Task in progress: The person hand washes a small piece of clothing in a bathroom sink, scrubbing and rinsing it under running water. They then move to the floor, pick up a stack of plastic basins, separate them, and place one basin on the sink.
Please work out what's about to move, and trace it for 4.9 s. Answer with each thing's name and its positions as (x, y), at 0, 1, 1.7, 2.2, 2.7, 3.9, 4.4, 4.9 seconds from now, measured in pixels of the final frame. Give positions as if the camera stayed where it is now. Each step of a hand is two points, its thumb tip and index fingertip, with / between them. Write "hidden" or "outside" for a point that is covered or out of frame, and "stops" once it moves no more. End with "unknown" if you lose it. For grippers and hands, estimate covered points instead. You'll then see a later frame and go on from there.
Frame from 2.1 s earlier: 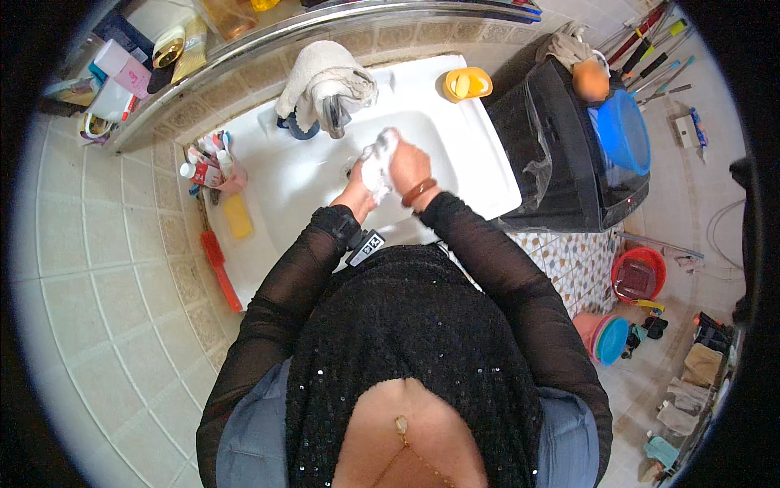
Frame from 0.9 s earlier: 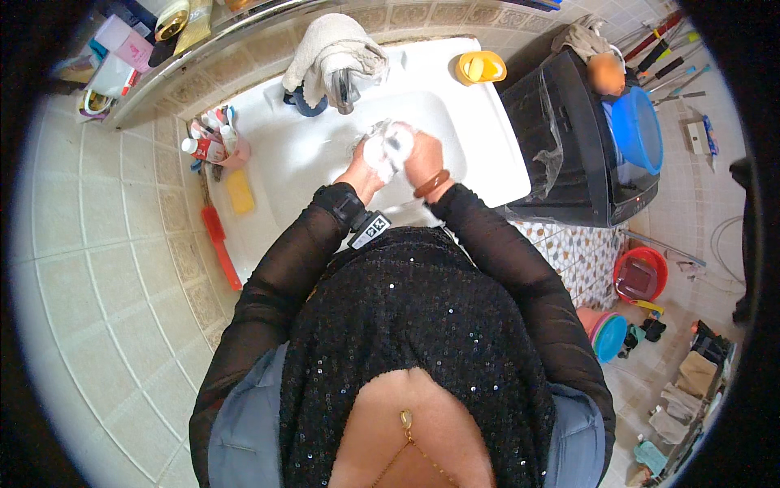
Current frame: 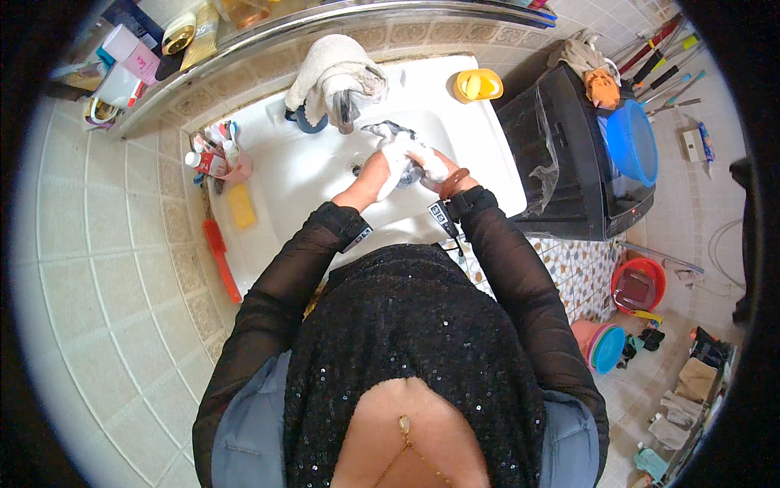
small gray sock: (397, 151) (396, 159) (386, 169) (383, 161) (380, 152) (393, 167) (390, 166) (383, 170)
left hand: (411, 157)/(415, 154) (386, 180)/(382, 179) (371, 181)/(367, 178) (362, 166)/(364, 167) (362, 159)/(362, 154) (353, 137)/(348, 140) (350, 140)/(350, 135) (358, 144)/(357, 157)
right hand: (405, 149)/(392, 151) (407, 141)/(399, 133) (414, 127)/(409, 130) (392, 157)/(393, 146) (392, 146)/(390, 151) (399, 152)/(403, 156) (394, 151)/(399, 155) (386, 155)/(390, 156)

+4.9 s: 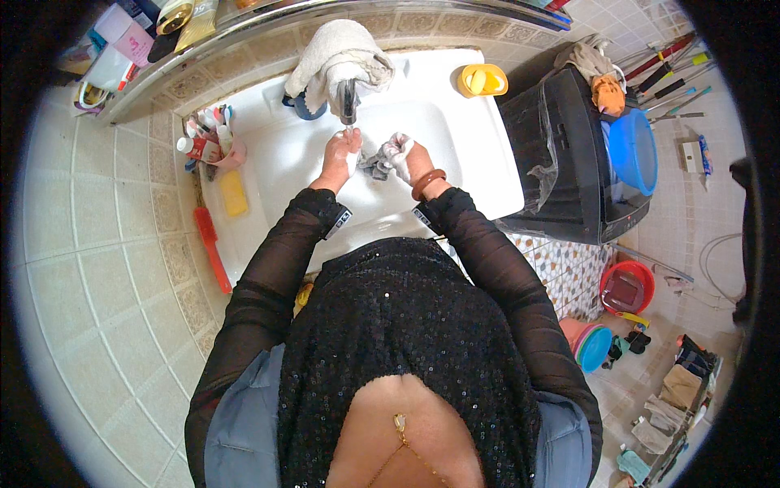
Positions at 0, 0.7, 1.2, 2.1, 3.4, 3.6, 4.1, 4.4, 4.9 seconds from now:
small gray sock: (381, 161) (383, 161) (374, 166) (385, 170) (350, 150) (331, 136) stops
left hand: (357, 133)/(356, 146) (358, 139)/(355, 116) (366, 135)/(359, 108) (352, 125)/(338, 112) (346, 143)/(367, 142) (337, 127)/(352, 132) (330, 125)/(345, 126) (332, 123)/(350, 122) (349, 123)/(365, 120)
right hand: (386, 146)/(390, 148) (383, 149)/(385, 148) (383, 149)/(385, 149) (388, 159)/(388, 159) (357, 141)/(367, 135) (334, 154)/(334, 142) (346, 133)/(343, 127) (340, 126)/(351, 128) (339, 134)/(330, 123)

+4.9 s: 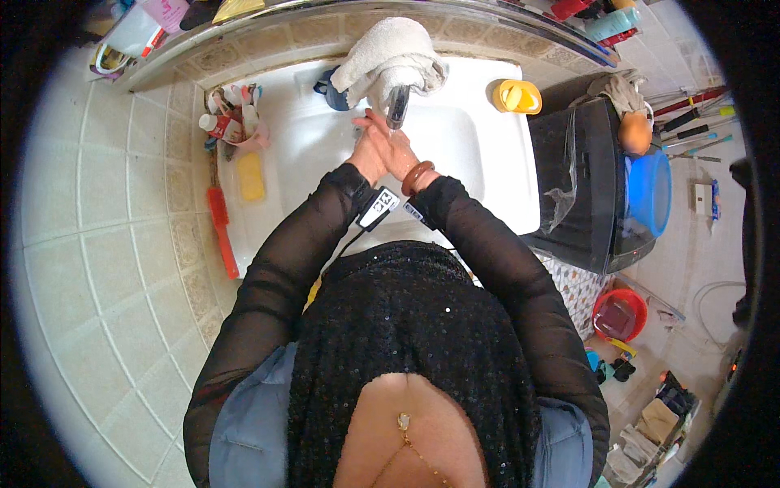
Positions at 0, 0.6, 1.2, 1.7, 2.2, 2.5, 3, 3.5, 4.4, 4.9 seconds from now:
small gray sock: (363, 131) (376, 133) (366, 144) (386, 155) (402, 157) (408, 156) (383, 156) (397, 159) (393, 159) (380, 154)
left hand: (380, 120)/(397, 119) (376, 130)/(396, 130) (367, 134)/(385, 142) (386, 135)/(398, 140) (395, 143)/(404, 150) (398, 138)/(407, 153) (379, 136)/(388, 137) (383, 143)/(393, 147) (387, 150)/(388, 147) (379, 139)/(390, 137)
right hand: (372, 132)/(363, 118) (378, 140)/(384, 118) (370, 158)/(375, 155) (392, 138)/(395, 148) (407, 132)/(412, 141) (424, 129)/(405, 140) (375, 146)/(384, 143) (391, 135)/(394, 142) (398, 136)/(393, 138) (379, 142)/(385, 133)

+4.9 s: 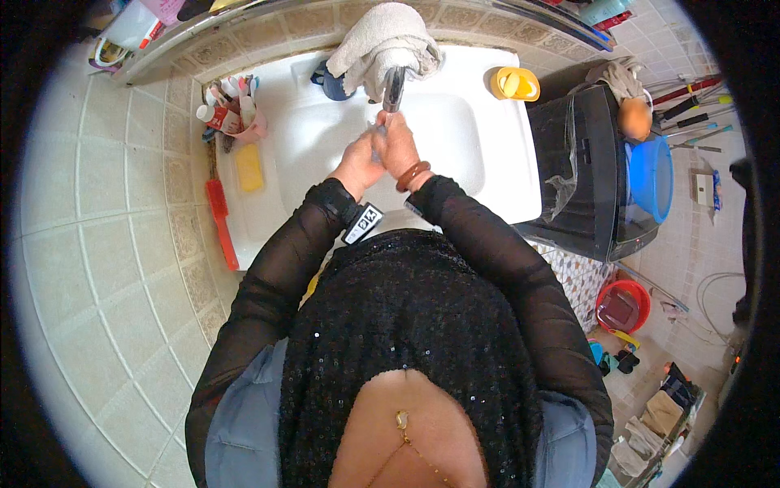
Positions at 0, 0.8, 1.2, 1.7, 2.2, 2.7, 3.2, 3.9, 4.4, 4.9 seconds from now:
small gray sock: (378, 142) hidden hidden (388, 130) (363, 150) (373, 135) (362, 131) (355, 133) (348, 137) hidden
left hand: (377, 127)/(388, 125) (373, 126)/(383, 123) (356, 118)/(385, 121) (367, 125)/(399, 128) (369, 125)/(387, 132) (353, 137)/(360, 125) (341, 126)/(354, 121) (364, 148)/(371, 130) (359, 120)/(374, 120) (357, 120)/(374, 119)
right hand: (377, 129)/(382, 120) (363, 144)/(365, 124) (362, 136)/(364, 132) (376, 127)/(379, 135) (365, 140)/(367, 137) (383, 129)/(390, 116) (382, 123)/(389, 120) (365, 124)/(371, 114) (352, 105)/(357, 101) (344, 113)/(349, 108)

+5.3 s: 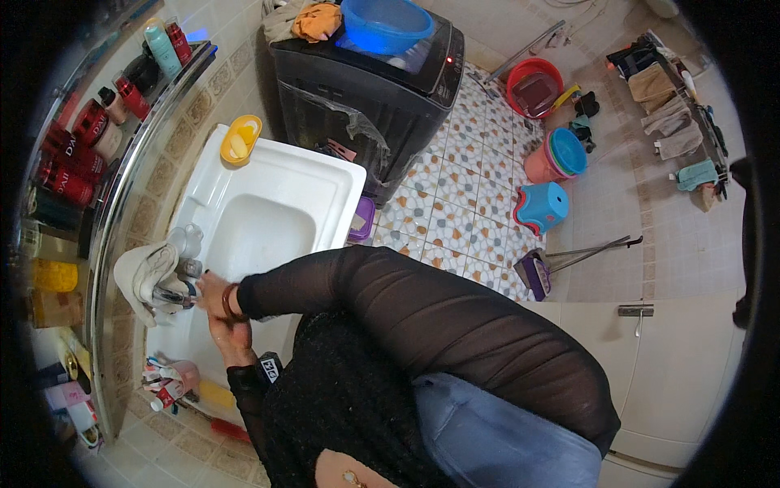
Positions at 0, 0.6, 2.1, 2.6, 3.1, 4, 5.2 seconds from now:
small gray sock: hidden hidden hidden (221, 320) (213, 322) (220, 301) (218, 299)
left hand: (207, 304)/(216, 287) (207, 300)/(211, 283) (212, 311)/(221, 300) (210, 312)/(220, 297) (205, 330)/(201, 324) (224, 314)/(227, 308) (210, 301)/(218, 285)
right hand: (204, 308)/(202, 297) (205, 302)/(204, 292) (224, 323)/(227, 314) (212, 313)/(215, 309) (218, 314)/(216, 295) (216, 313)/(212, 294) (215, 292)/(215, 287)

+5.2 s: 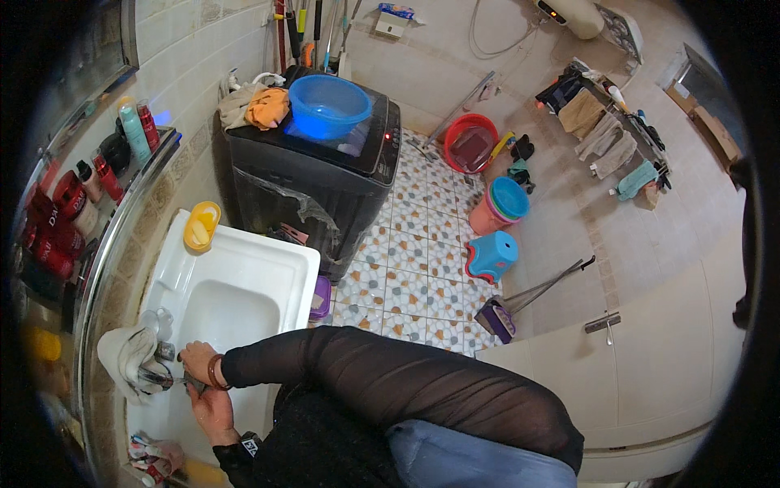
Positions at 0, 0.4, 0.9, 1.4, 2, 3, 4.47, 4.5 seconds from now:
small gray sock: (194, 381) (187, 380) (190, 386) (185, 388) (194, 389) (202, 391) stops
left hand: (188, 382)/(194, 368) (185, 386)/(189, 371) (184, 389)/(189, 375) (183, 394)/(184, 385) (185, 385)/(192, 377) (181, 388)/(201, 386) (190, 394)/(193, 388) (186, 395)/(190, 390)
right hand: (190, 374)/(190, 369) (186, 383)/(187, 379) (191, 381)/(186, 371) (191, 389)/(185, 380) (194, 384)/(190, 378) (186, 380)/(183, 375) (209, 387)/(200, 384) (207, 384)/(200, 382)

